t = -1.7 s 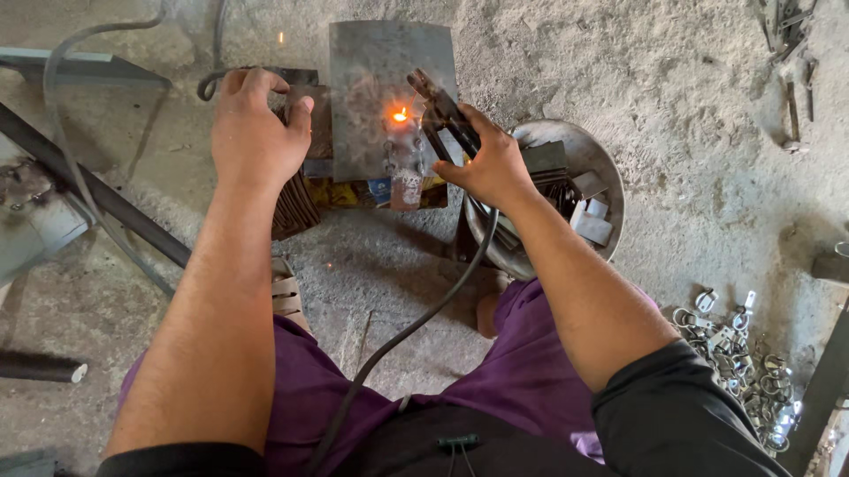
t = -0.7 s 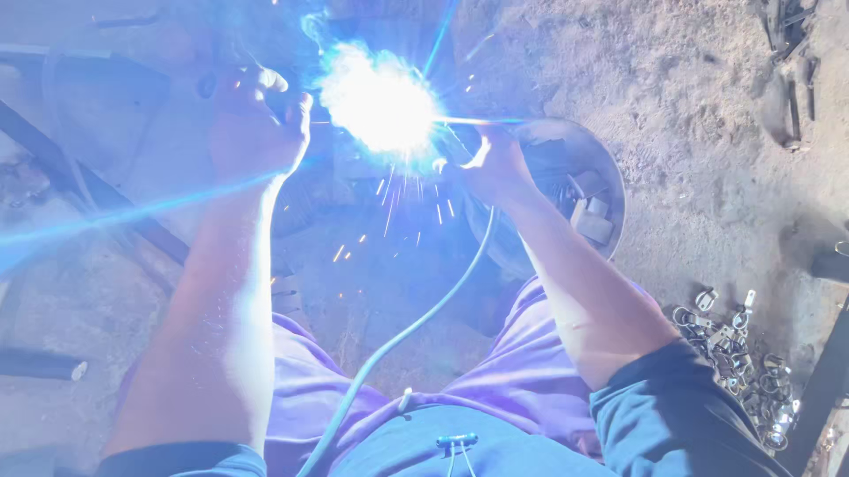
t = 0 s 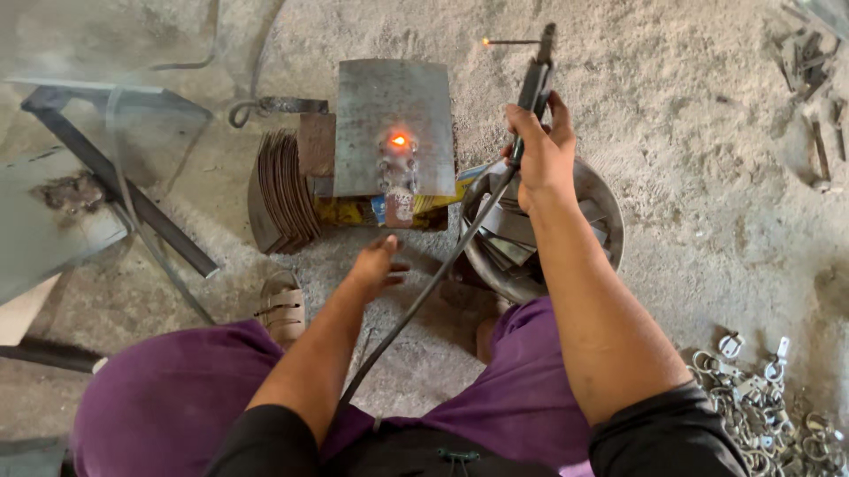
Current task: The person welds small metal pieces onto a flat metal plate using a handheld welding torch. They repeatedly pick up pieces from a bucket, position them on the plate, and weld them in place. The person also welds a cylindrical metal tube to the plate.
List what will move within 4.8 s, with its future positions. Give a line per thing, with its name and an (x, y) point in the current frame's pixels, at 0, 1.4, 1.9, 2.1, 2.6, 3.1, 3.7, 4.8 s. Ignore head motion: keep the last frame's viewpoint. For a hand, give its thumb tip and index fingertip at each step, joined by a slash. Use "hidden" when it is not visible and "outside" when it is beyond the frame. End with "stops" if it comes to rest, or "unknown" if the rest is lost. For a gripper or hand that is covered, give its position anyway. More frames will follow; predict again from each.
black welding electrode holder: (533, 93) (595, 94) (611, 103) (618, 106) (635, 115) (617, 145) (595, 134) (602, 140)
dark steel blade with welded tang: (394, 133) (84, 339) outside (33, 441) stops
curved dark steel plate: (261, 205) (261, 205) (261, 205) (261, 205) (261, 205) (261, 205) (289, 158) (279, 158)
left hand: (392, 240)/(395, 239) (76, 312)/(94, 316) outside/(4, 449) (137, 415)/(157, 404) (172, 299)/(173, 299) (303, 179)/(288, 182) (309, 174)/(285, 175) (277, 142)/(257, 146)
right hand: (512, 114)/(540, 91) (534, 52)/(551, 39) unknown

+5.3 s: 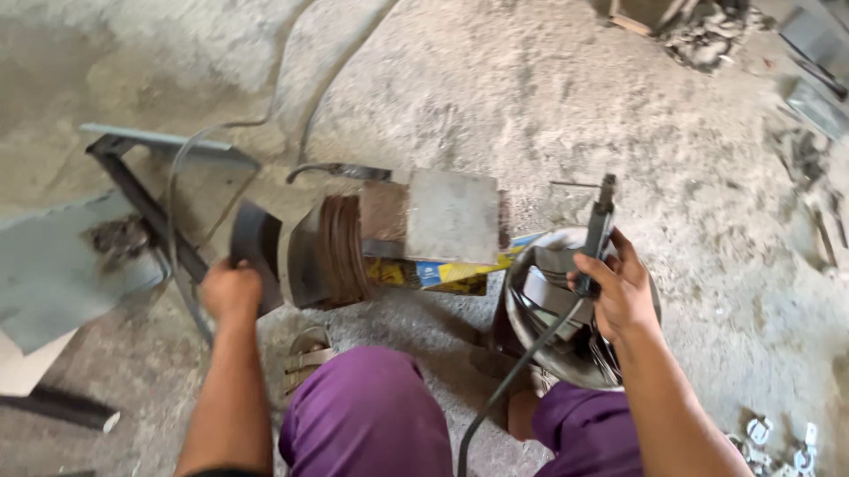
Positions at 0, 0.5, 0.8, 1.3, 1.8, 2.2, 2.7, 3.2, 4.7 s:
black welding electrode holder: (597, 235) (649, 220) (682, 233) (677, 221) (639, 206) (622, 210) (608, 206) (592, 191) (591, 216)
curved dark steel plate: (256, 252) (441, 187) (470, 217) (448, 203) (305, 197) (286, 233) (310, 247) (314, 257) (314, 257)
left hand: (242, 261)/(230, 263) (359, 200)/(371, 187) (421, 251)/(458, 234) (409, 243)/(439, 223) (274, 195)/(258, 183) (276, 239)/(262, 233) (304, 239)/(292, 240) (246, 187)/(231, 180) (87, 273)/(37, 287)
right hand: (581, 260)/(600, 228) (630, 244)/(650, 219) (670, 244)/(674, 222) (668, 233)/(666, 220) (632, 219)/(628, 209) (612, 224)/(613, 206) (597, 223)/(602, 204) (581, 207)/(596, 187) (578, 232)/(592, 213)

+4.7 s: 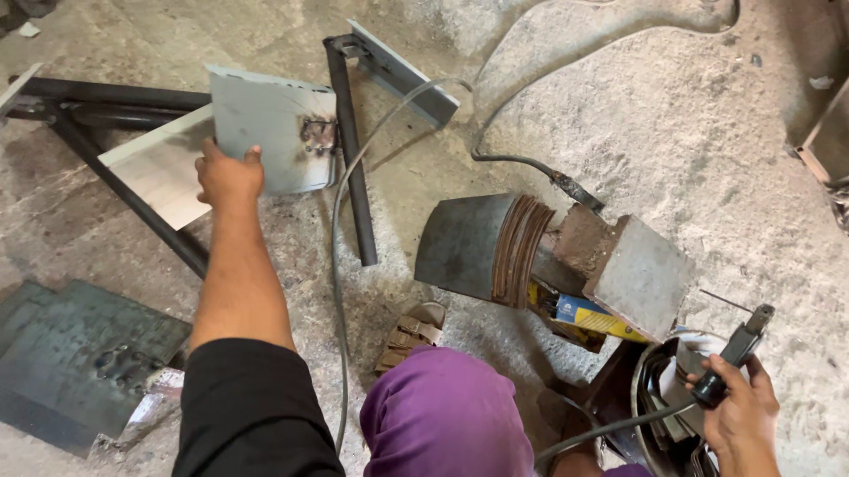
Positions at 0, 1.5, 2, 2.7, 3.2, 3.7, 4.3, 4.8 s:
black welding electrode holder: (734, 354) (792, 391) (786, 399) (758, 392) (772, 411) (748, 406) (679, 304) (639, 278)
light gray plate with black tube handle: (275, 133) (250, 129) (372, 11) (792, 298) (610, 306) (583, 270) (591, 293) (556, 274)
left hand: (258, 156)/(210, 144) (166, 112)/(168, 111) outside (674, 240)/(657, 227) (560, 331)/(583, 321) (523, 311)/(549, 310) (517, 284)/(497, 274) (479, 279)/(460, 274)
right hand: (715, 362)/(732, 351) (777, 394)/(796, 389) (768, 399)/(774, 401) (746, 399)/(759, 384) (763, 415)/(768, 399) (728, 409)/(740, 396) (658, 302)/(667, 302) (616, 288)/(642, 280)

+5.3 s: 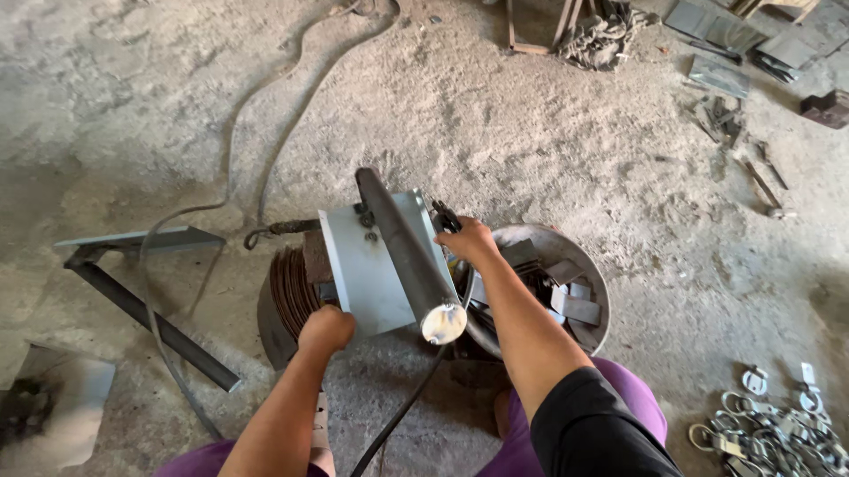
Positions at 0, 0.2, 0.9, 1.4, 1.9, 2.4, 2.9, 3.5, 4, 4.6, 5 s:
black welding electrode holder: (448, 220) (466, 223) (404, 267) (389, 237) (385, 238) (392, 241) (393, 238) (395, 242) (395, 242) (394, 250) (398, 258)
left hand: (344, 325)/(339, 329) (344, 321)/(339, 332) (279, 253)/(278, 256) (286, 247)/(279, 249) (301, 251)/(294, 252) (367, 327)/(357, 302) (358, 314)/(347, 292) (345, 298)/(330, 269) (340, 297)/(327, 269) (349, 294)/(338, 268) (352, 290)/(339, 265)
right hand: (439, 242)/(460, 225) (449, 232)/(469, 232) (420, 288)/(417, 259) (396, 259)/(396, 232) (393, 261)/(394, 236) (396, 260)/(401, 233) (397, 262)/(404, 236) (397, 261)/(409, 236) (395, 260)/(405, 235) (387, 261)/(401, 242) (395, 269)/(404, 256)

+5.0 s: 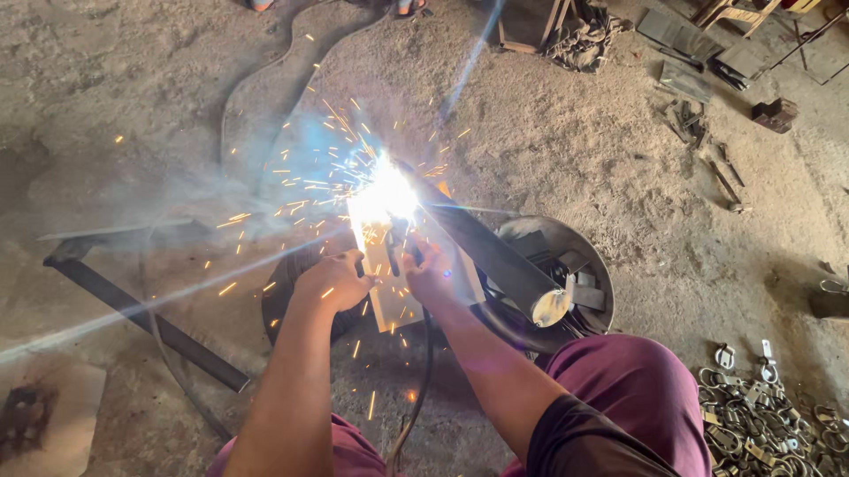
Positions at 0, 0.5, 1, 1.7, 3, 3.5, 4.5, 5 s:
black welding electrode holder: (409, 246) (405, 246) (395, 239) (389, 234) (397, 218) (396, 224) (379, 227) (377, 225)
left hand: (375, 278)/(356, 254) (375, 279)/(354, 252) (370, 277)/(348, 252) (358, 286)/(334, 261) (314, 308)/(290, 284) (306, 307)/(286, 281) (329, 309)/(311, 294) (329, 305)/(310, 293)
right hand: (407, 258)/(414, 245) (402, 256)/(406, 234) (396, 258)/(400, 235) (403, 251)/(401, 233) (407, 233)/(403, 223) (401, 233)/(396, 223) (387, 237)/(381, 227) (385, 236)/(384, 224)

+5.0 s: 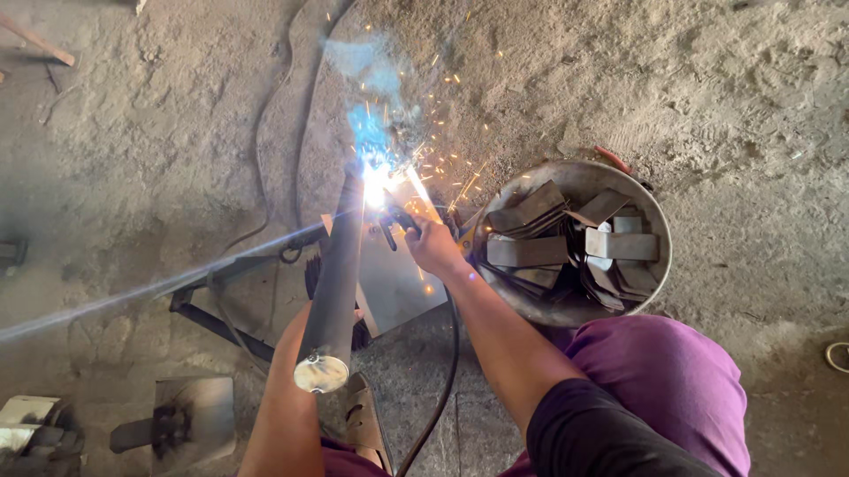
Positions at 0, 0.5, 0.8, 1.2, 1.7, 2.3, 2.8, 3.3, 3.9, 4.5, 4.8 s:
black welding electrode holder: (401, 217) (403, 220) (403, 220) (405, 219) (406, 219) (444, 204) (462, 222) (440, 305) (457, 317) (506, 315) (508, 308)
left hand: (363, 313)/(351, 301) (362, 316)/(349, 308) (364, 313)/(351, 308) (366, 313)/(359, 315) (366, 311)/(358, 302) (360, 316)/(345, 295) (392, 351)/(384, 327) (346, 340)/(332, 321) (363, 349)/(354, 337) (451, 281)/(443, 260) (455, 263)/(453, 251)
right hand: (409, 227)/(411, 212) (410, 231)/(412, 214) (409, 231)/(413, 212) (413, 233)/(412, 208) (415, 231)/(418, 216) (453, 205)/(441, 204) (469, 223)/(455, 236) (443, 340)/(451, 291) (469, 342)/(460, 298) (511, 345)/(512, 295) (511, 338)/(519, 292)

